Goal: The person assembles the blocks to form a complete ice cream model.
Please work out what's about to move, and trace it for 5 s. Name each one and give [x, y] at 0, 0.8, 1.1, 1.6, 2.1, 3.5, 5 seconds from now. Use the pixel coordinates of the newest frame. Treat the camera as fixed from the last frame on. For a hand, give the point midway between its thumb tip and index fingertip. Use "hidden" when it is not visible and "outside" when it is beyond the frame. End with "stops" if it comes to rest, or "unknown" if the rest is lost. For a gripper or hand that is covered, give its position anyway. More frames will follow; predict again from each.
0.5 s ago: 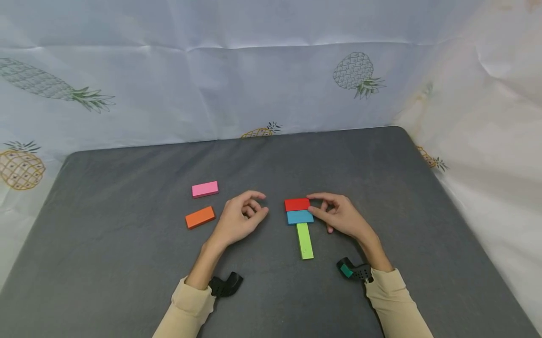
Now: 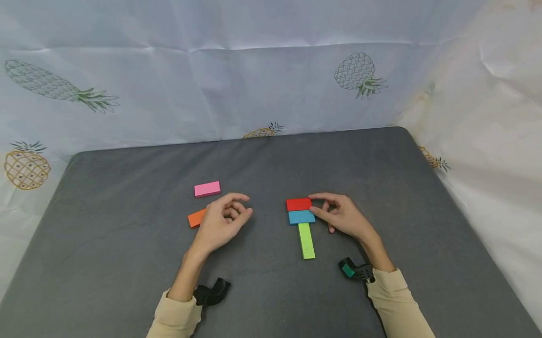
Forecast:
orange block: [197, 219] [197, 219] [197, 219] [197, 219] [197, 219] [203, 216] [239, 204]
left hand: [250, 209] [219, 207] [209, 208] [192, 209] [187, 215] [194, 223] [231, 212]

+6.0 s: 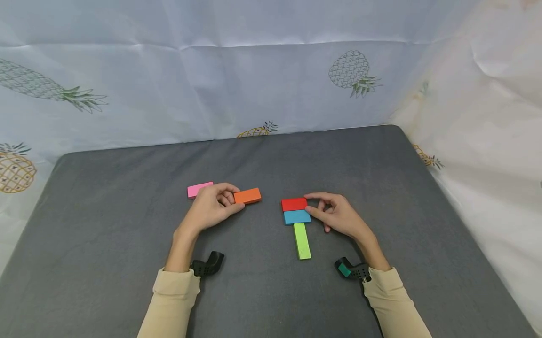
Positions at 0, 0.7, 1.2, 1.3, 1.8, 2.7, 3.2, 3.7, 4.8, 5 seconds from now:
orange block: [247, 196] [261, 194] [267, 194] [269, 193] [274, 193] [279, 194] [279, 194] [285, 192] [293, 192] [293, 192]
left hand: [240, 203] [255, 200] [260, 199] [261, 199] [268, 199] [270, 196] [269, 195] [274, 194] [283, 194] [283, 194]

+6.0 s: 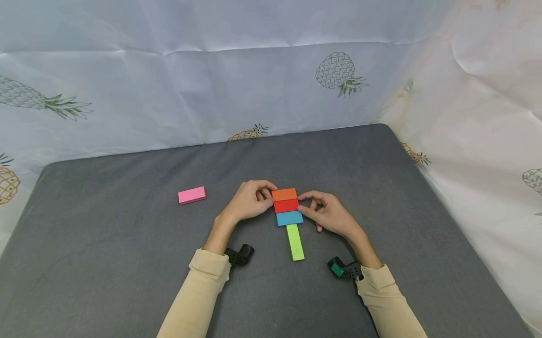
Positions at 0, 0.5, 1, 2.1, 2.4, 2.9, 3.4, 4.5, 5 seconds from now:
left hand: [274, 197] [274, 197] [276, 197] [276, 197] [274, 196] [254, 196] [220, 193] [182, 199] [177, 200]
right hand: [298, 207] [297, 207] [298, 206] [294, 196] stops

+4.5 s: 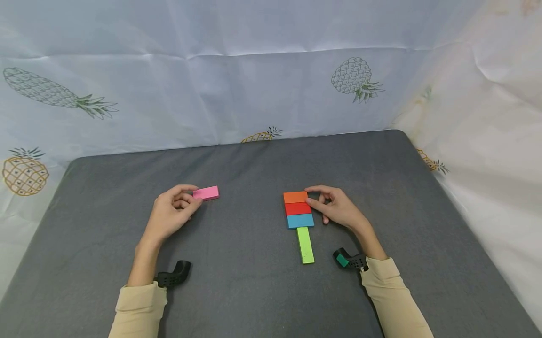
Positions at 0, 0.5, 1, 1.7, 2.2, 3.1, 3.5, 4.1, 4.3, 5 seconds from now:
pink block: [206, 193] [206, 193] [206, 193] [206, 193] [209, 191] [240, 186] [256, 187] [264, 187] [266, 187] [271, 188]
left hand: [197, 198] [193, 198] [194, 197] [196, 198] [199, 196] [232, 191] [247, 191] [257, 191] [259, 191] [264, 191]

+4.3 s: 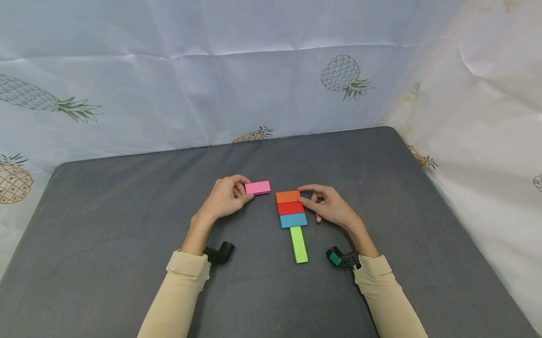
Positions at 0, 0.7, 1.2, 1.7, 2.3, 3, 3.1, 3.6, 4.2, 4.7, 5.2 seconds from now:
pink block: [257, 188] [262, 189] [266, 188] [269, 188] [275, 187] [279, 187] [279, 187] [279, 187] [284, 186] stops
left hand: [251, 191] [256, 192] [259, 192] [263, 191] [269, 190] [271, 189] [269, 188] [268, 188] [272, 188] stops

